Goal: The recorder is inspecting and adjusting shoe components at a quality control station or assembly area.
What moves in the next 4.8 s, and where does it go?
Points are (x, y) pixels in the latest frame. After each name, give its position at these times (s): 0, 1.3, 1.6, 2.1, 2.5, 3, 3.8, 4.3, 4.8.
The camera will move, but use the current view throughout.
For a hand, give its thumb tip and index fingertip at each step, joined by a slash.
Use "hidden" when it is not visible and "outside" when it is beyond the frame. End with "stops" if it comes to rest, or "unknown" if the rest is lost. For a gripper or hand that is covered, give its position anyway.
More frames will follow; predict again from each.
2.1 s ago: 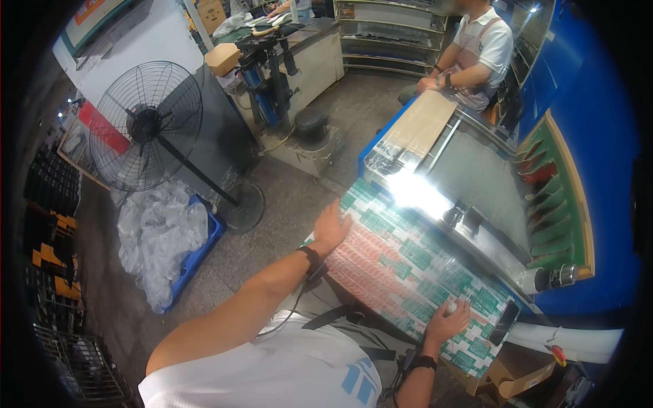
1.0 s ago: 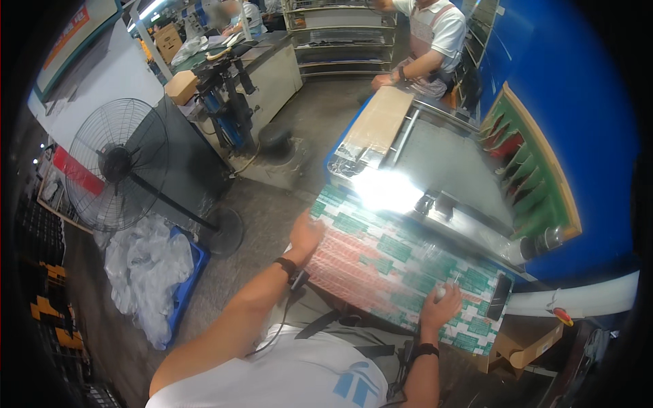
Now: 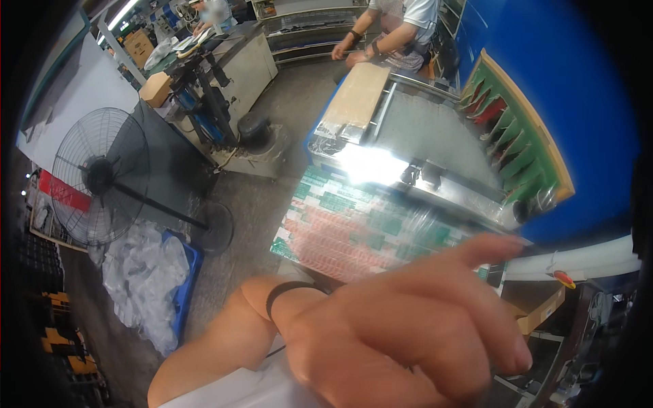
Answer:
left hand: (414, 333)/(394, 322) outside/(420, 401) outside outside outside/(421, 392) outside/(427, 402) outside outside outside/(439, 407)

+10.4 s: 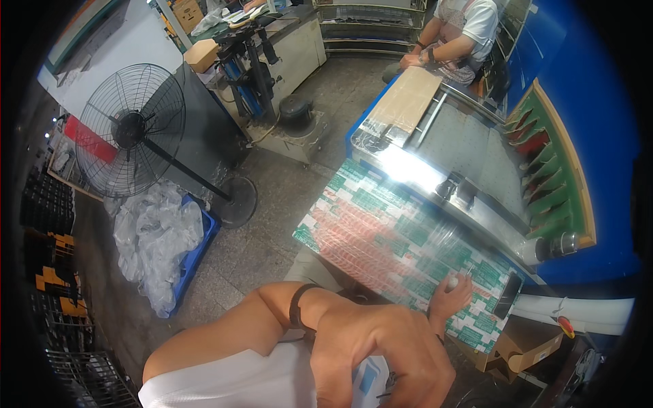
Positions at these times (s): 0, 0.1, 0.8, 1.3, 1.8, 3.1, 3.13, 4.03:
left hand: outside outside outside outside (367, 223)/(370, 212) (331, 198)/(320, 198) stops

